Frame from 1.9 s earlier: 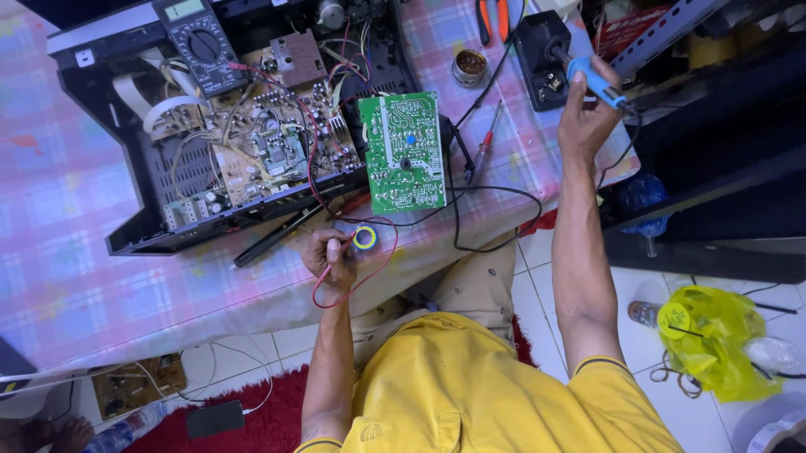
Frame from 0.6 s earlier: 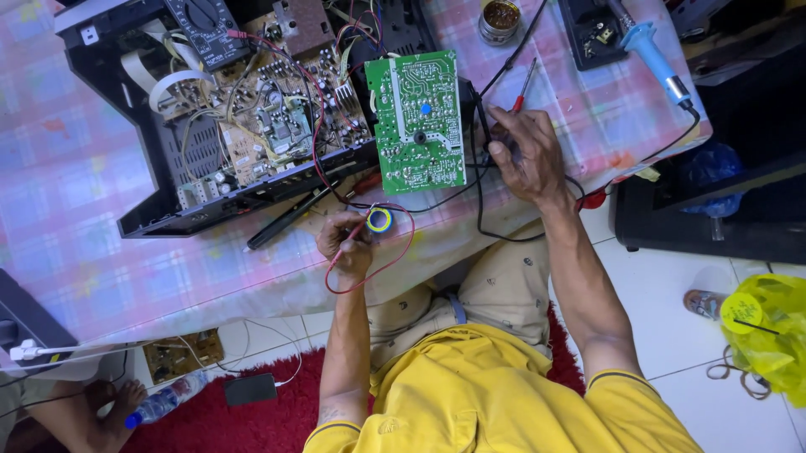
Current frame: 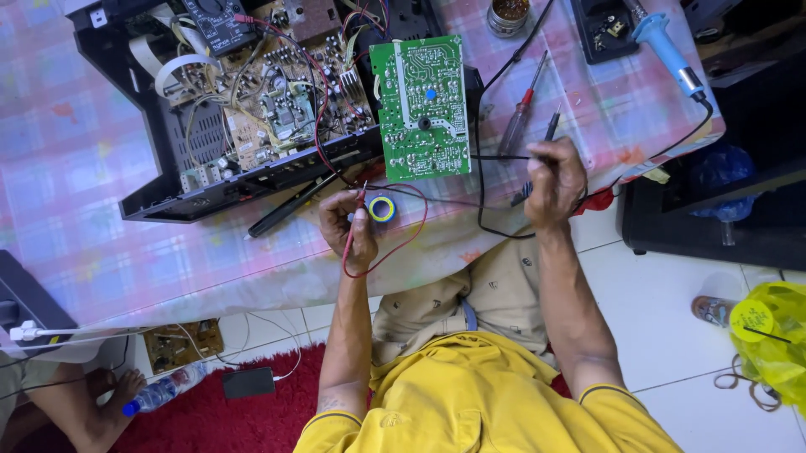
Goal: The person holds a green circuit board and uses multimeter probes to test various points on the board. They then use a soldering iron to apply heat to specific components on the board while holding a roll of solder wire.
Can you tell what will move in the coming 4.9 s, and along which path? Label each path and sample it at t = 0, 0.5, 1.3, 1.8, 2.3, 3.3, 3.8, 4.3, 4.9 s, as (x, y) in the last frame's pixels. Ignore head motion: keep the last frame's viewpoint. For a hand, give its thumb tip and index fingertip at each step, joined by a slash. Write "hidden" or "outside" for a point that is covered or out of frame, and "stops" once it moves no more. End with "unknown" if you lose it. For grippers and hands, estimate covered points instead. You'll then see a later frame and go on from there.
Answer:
red multimeter probe: (354, 226) (364, 218) (371, 187) stops
black multimeter probe: (542, 154) (509, 162) (482, 158) (494, 157) (497, 174) (468, 193) (468, 185) (463, 196) (469, 181)
left hand: (358, 209)/(352, 193) (377, 207)/(367, 193) (407, 185)/(368, 161) (410, 184)/(375, 165) (409, 185)/(370, 160) stops
right hand: (537, 157)/(532, 148) (488, 174)/(500, 153) (438, 181)/(467, 151) (463, 180)/(477, 144) (491, 171)/(484, 140) (459, 177)/(442, 158) (459, 174)/(442, 157) (453, 182)/(434, 169) (450, 168)/(432, 160)

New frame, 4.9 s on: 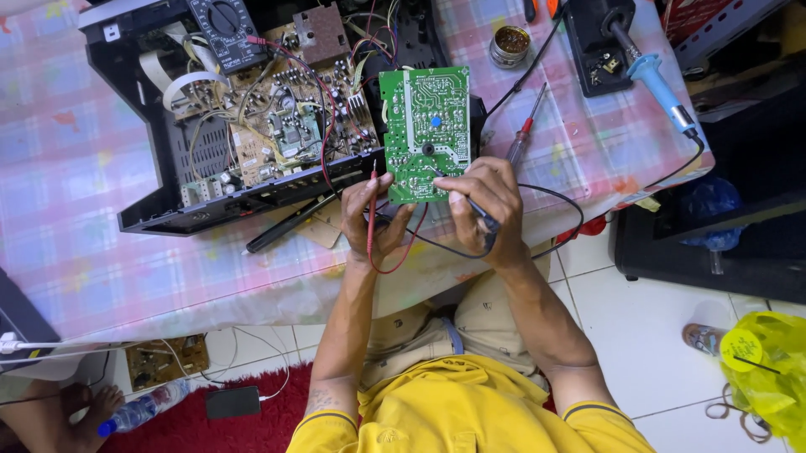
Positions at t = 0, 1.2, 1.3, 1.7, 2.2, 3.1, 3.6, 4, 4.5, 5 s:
black multimeter probe: (474, 205) (491, 161) (486, 163) (485, 154) (479, 152) (467, 172) (461, 179) (457, 182) stops
right hand: (454, 193)/(437, 183) (462, 155)/(447, 164) (457, 157)/(443, 164) (455, 150)/(440, 162) (451, 150)/(437, 163) (441, 164)/(427, 176) (434, 171)/(421, 183) (431, 174)/(417, 183) (433, 174)/(415, 167) (435, 174)/(417, 165)

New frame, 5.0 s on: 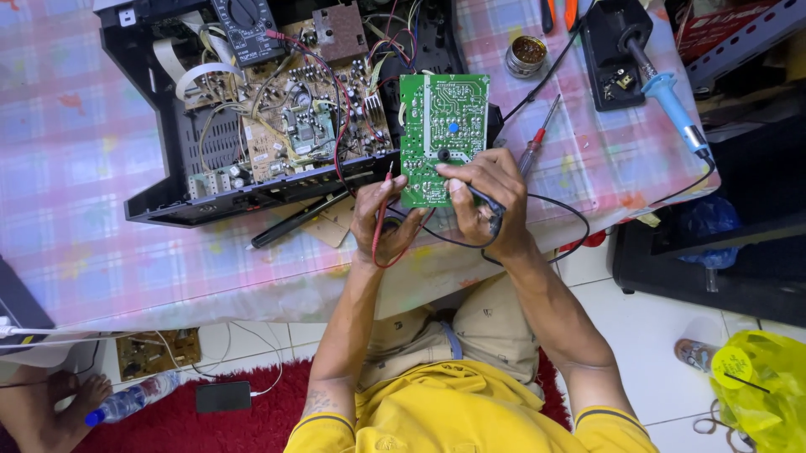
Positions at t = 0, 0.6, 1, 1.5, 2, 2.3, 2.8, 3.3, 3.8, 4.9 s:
black multimeter probe: (479, 195) (451, 218) (438, 221) (441, 225) (447, 220) (447, 216) (438, 220) (439, 221) (441, 229) (521, 227)
left hand: (425, 209)/(391, 183) (427, 208)/(394, 182) (425, 210)/(392, 181) (425, 209)/(394, 181) (426, 207)/(393, 181) (426, 207)/(394, 182) (425, 207)/(393, 181) (425, 209)/(394, 181) (427, 209)/(393, 182) (405, 215)/(400, 201)
right hand: (454, 183)/(436, 172) (437, 202)/(424, 188) (434, 210)/(416, 189) (433, 213)/(415, 194) (434, 203)/(416, 188) (432, 199)/(417, 187) (426, 207)/(412, 191) (424, 201)/(411, 188) (428, 213)/(416, 199) (499, 211)/(490, 197)

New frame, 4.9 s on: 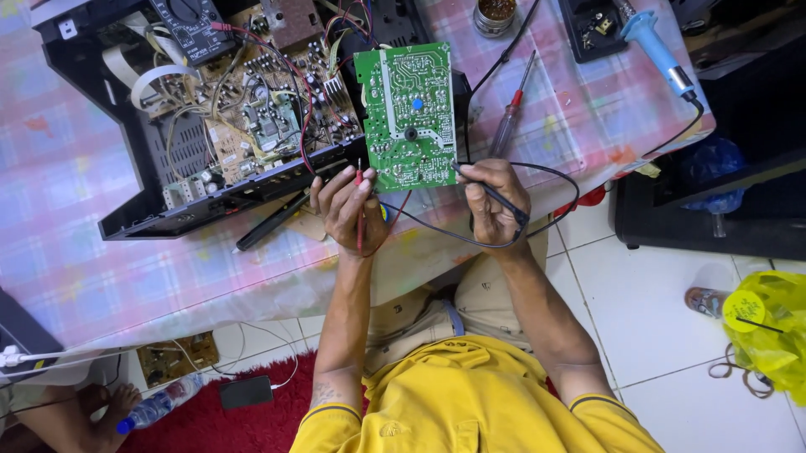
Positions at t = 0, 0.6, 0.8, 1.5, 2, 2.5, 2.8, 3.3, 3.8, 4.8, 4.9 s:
black multimeter probe: (496, 198) (476, 166) (472, 160) (471, 157) (468, 163) (476, 166) (474, 173) (474, 173) (474, 174) (476, 191) (477, 190)
left hand: (378, 199)/(371, 185) (404, 192)/(369, 178) stops
right hand: (471, 184)/(461, 170) (443, 162)/(433, 157) (435, 158)/(431, 156) (438, 155)/(432, 154) (435, 160)/(428, 160) (444, 161)/(434, 162) (441, 163)/(434, 165) (444, 164)/(434, 165) (443, 165)/(433, 166) (447, 181)/(436, 179) (449, 180)/(436, 177)

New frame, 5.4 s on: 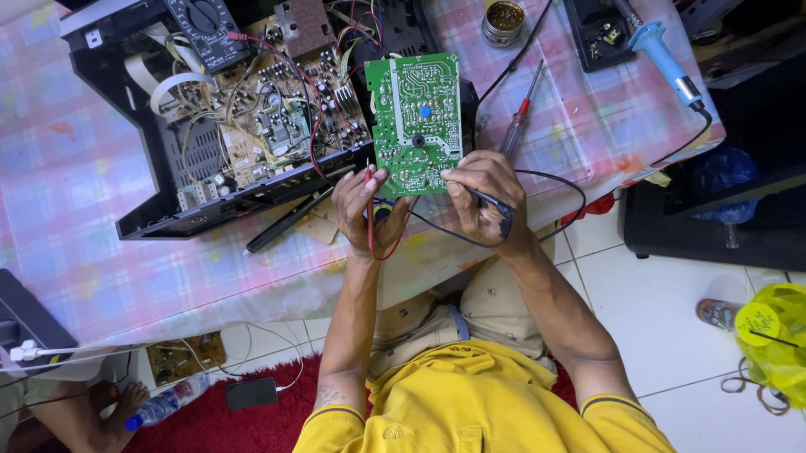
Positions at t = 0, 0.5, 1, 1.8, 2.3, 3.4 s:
black multimeter probe: (482, 196) (479, 201) (476, 204) (484, 195) (484, 191) (489, 154)
right hand: (454, 183)/(446, 176) (450, 184)/(441, 177) (446, 187)/(437, 183) (454, 178)/(447, 174) (454, 175)/(447, 172) (458, 150)/(452, 150)

